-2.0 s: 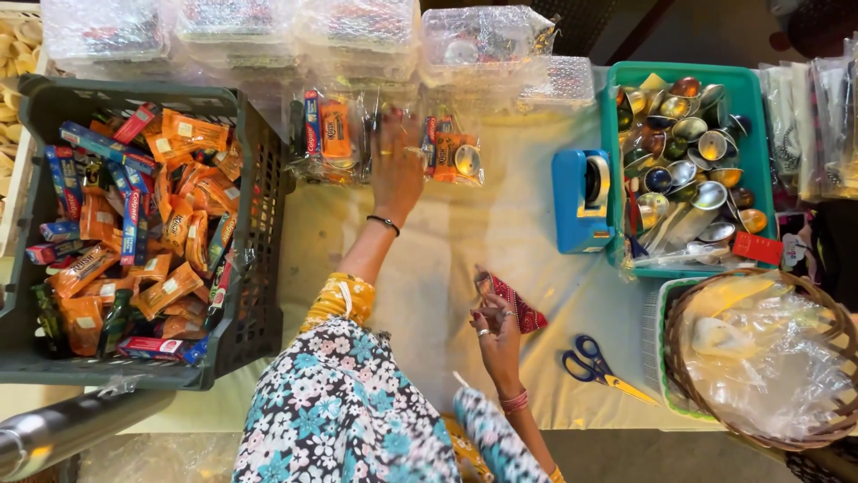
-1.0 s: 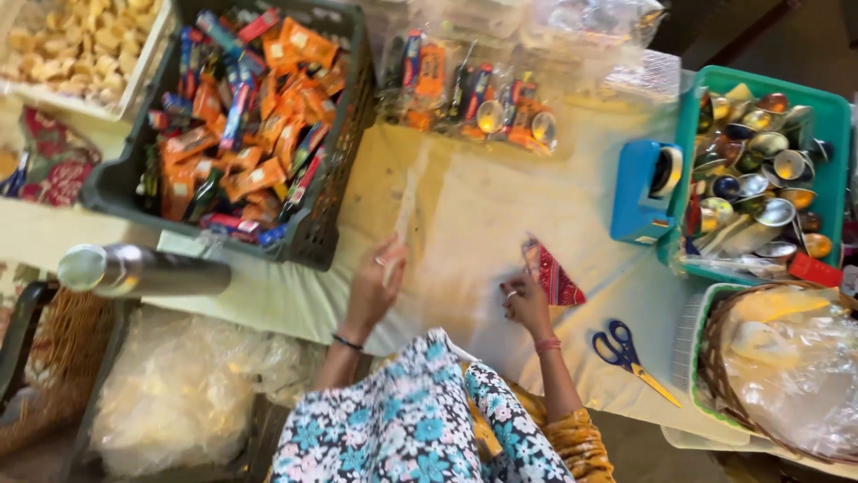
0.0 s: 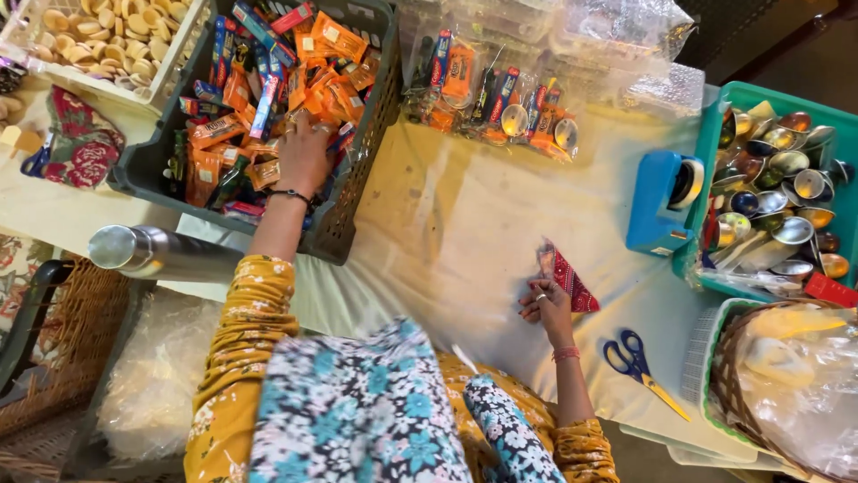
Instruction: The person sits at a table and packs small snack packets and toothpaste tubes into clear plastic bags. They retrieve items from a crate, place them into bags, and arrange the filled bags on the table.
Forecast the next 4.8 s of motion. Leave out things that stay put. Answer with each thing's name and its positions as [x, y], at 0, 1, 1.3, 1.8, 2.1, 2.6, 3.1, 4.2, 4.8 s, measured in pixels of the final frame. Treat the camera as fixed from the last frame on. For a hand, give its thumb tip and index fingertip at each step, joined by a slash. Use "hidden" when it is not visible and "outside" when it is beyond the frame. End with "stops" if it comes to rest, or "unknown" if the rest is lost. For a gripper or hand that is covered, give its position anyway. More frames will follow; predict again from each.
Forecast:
red and blue toothpaste box: hidden [328, 136] [325, 143] [249, 124] [256, 136] [246, 135] [278, 92] [308, 116] [250, 102]
left hand: [327, 147]/[331, 131] [324, 155]/[305, 126] [318, 149]/[310, 142] [258, 141]/[230, 132] [260, 159]/[225, 154] [251, 152]/[222, 148] [289, 110]/[264, 93] [314, 134]/[281, 112] [271, 114]/[225, 95]

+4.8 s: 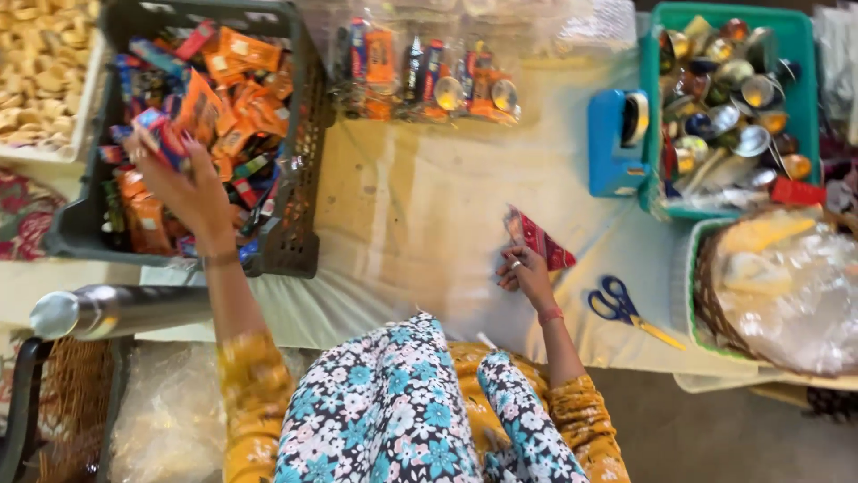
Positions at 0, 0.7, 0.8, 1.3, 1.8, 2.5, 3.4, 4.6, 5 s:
red patterned cloth: [542, 243] [539, 243] [539, 242] [562, 245] [477, 247] [602, 256] [480, 230] [485, 218] [490, 213]
small orange packet: [174, 145] [452, 258] [452, 258] [463, 255] [464, 251] hidden [499, 239] hidden hidden
red and blue toothpaste box: [160, 137] [403, 234] [397, 234] [398, 250] stops
left hand: [188, 145]/[132, 135] [415, 241]/[391, 230] [407, 240]/[382, 228] [465, 268]/[448, 231] [472, 254]/[467, 240] [529, 284]/[534, 251] [441, 233]/[483, 223] [440, 238]/[479, 226] [445, 237]/[475, 212]
right hand: [513, 261]/[506, 254] [544, 276]/[548, 256] [548, 278]/[547, 261] [594, 252]/[593, 242] [496, 263]/[494, 256] [644, 261]/[636, 248] [461, 289]/[465, 243] [463, 272]/[471, 227] [479, 273]/[480, 226]

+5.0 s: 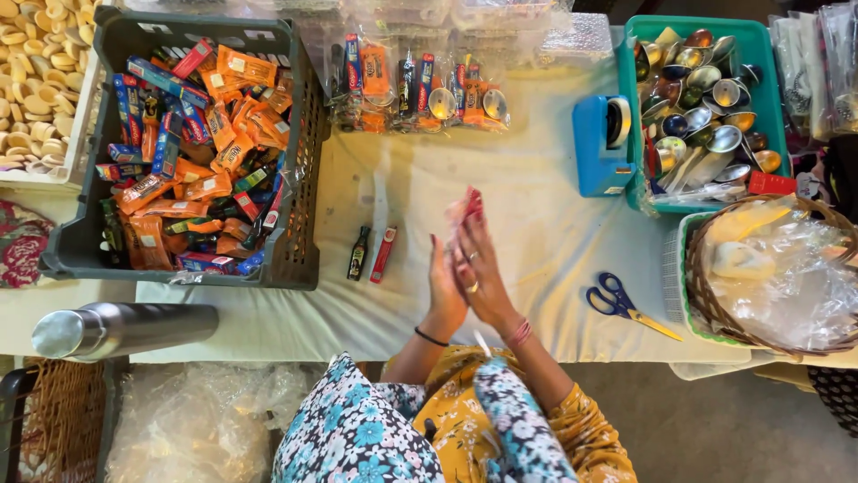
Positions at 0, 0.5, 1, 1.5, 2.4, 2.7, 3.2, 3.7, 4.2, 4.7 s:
red patterned cloth: [469, 211] [473, 215] [469, 281] [464, 280] [458, 214] [462, 219] [474, 221] [495, 256] [489, 248] [483, 257]
small orange packet: hidden hidden [458, 236] [461, 243] hidden hidden hidden [489, 291] [484, 283] [466, 234]
left hand: [427, 237]/[455, 211] [441, 238]/[471, 219] [454, 235]/[456, 225] [447, 237]/[452, 235] [451, 244]/[464, 231] [438, 233]/[460, 223] [456, 245]/[466, 234] [488, 269]/[483, 265] [481, 260]/[482, 258] [466, 246]/[461, 237]
right hand: [461, 270]/[460, 225] [475, 253]/[470, 224] [470, 261]/[473, 238] [470, 260]/[466, 251] [465, 260]/[463, 228] [466, 266]/[458, 233] [478, 262]/[471, 231] [507, 247]/[502, 241] [506, 246]/[503, 235] [494, 254]/[486, 243]

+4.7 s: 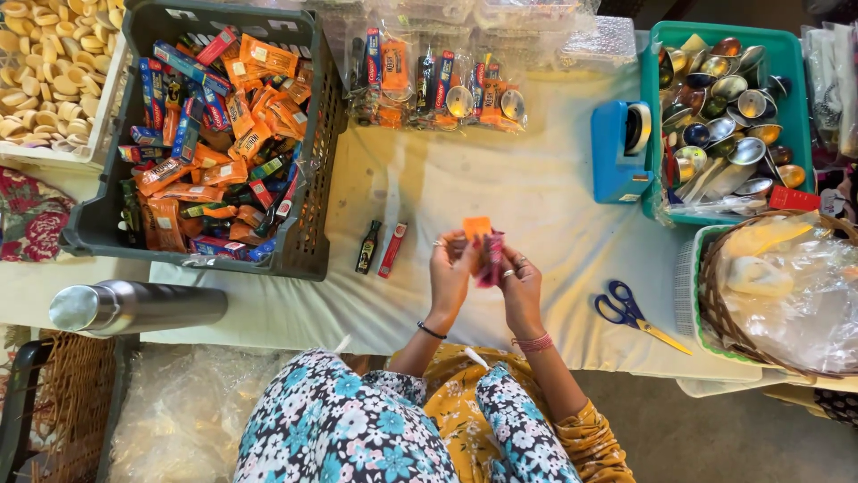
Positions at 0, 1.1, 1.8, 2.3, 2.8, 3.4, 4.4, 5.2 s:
red patterned cloth: [492, 258] [488, 251] [469, 240] [498, 270] [511, 236] [470, 215] [553, 241] [467, 209]
small orange packet: [476, 233] [444, 238] [476, 286] [479, 275] [481, 247] hidden [537, 217] [553, 210]
red and blue toothpaste box: [391, 250] [391, 250] [391, 250] [391, 250] [391, 250] [391, 250] [396, 232] [464, 209]
left hand: [475, 245]/[471, 236] [429, 225]/[444, 205] [465, 264]/[478, 272] [482, 271]/[477, 242] [480, 248]/[476, 222] [445, 219]/[478, 207] [407, 257]/[388, 232] [451, 235]/[446, 212]
right hand: [503, 255]/[496, 244] [504, 261]/[498, 252] [488, 255]/[475, 236] [495, 252]/[495, 242] [530, 222]/[517, 221] [471, 236]/[470, 203] [554, 240]/[563, 251] [462, 266]/[462, 215]

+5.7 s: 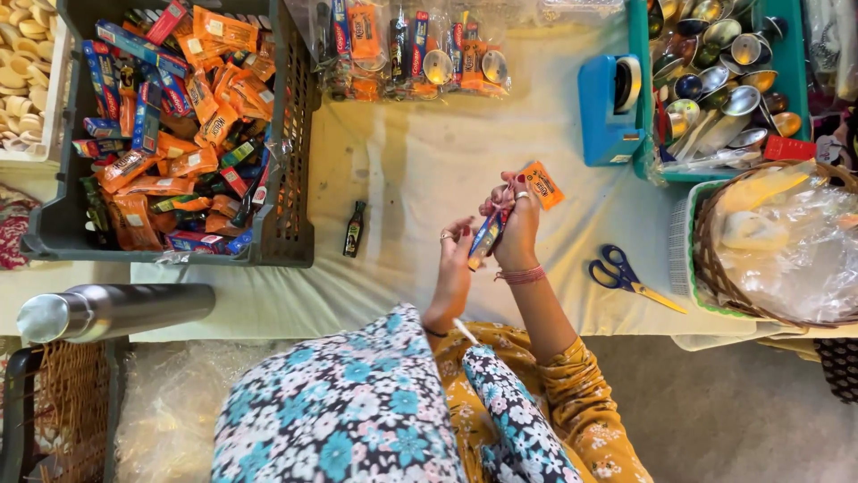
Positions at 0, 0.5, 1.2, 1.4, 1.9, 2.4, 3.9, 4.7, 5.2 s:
red patterned cloth: [500, 204] [460, 245] [493, 216] [484, 228] [454, 183] [481, 217] [475, 211] [520, 208] [459, 207]
red and blue toothpaste box: [485, 239] [448, 215] [433, 225] [428, 224] [443, 243] [465, 234] [471, 226] [514, 236] [528, 225]
small dark green bottle: [354, 229] [354, 229] [354, 229] [354, 229] [354, 229] [354, 229] [354, 229] [365, 228] [441, 227]
left hand: [472, 233]/[477, 223] [430, 197]/[422, 181] [434, 214]/[424, 195] [427, 221]/[427, 212] [438, 225]/[450, 216] [452, 219]/[466, 224] [465, 242]/[464, 204] [370, 247]/[350, 223] [457, 232]/[449, 199]
right hand: [524, 178]/[503, 181] [467, 211]/[449, 223] [507, 195]/[497, 196] [494, 210]/[498, 190] [443, 230]/[441, 188] [496, 201]/[476, 199] [499, 205]/[485, 193] [550, 203]/[540, 189] [496, 222]/[473, 205]

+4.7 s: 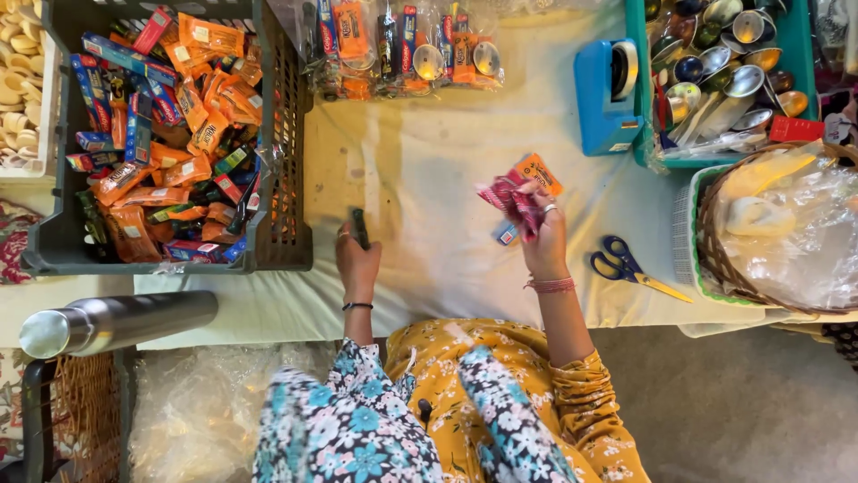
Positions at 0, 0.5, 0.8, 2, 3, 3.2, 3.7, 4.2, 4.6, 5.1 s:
red patterned cloth: [515, 201] [450, 205] [465, 189] [482, 213] [465, 227] [449, 220] [453, 258] [460, 223] [444, 244] [458, 252]
small dark green bottle: [359, 228] [431, 227] [450, 233] [475, 226] [468, 234] [467, 209] [435, 225] [428, 229] [416, 216] [415, 215]
left hand: [367, 246]/[346, 223] [450, 229]/[441, 196] [462, 248]/[457, 213] [444, 230]/[441, 218] [468, 259]/[470, 273] [468, 246]/[464, 259] [432, 214]/[436, 196] [446, 228]/[447, 210] [425, 223]/[411, 194] [432, 220]/[426, 197]
right hand: [545, 194]/[535, 181] [488, 219]/[464, 202] [465, 216]/[450, 203] [518, 198]/[490, 193] [493, 199]/[469, 198] [483, 209]/[459, 210] [464, 219]/[445, 231] [471, 222]/[461, 213] [447, 228]/[444, 215] [469, 220]/[458, 229]

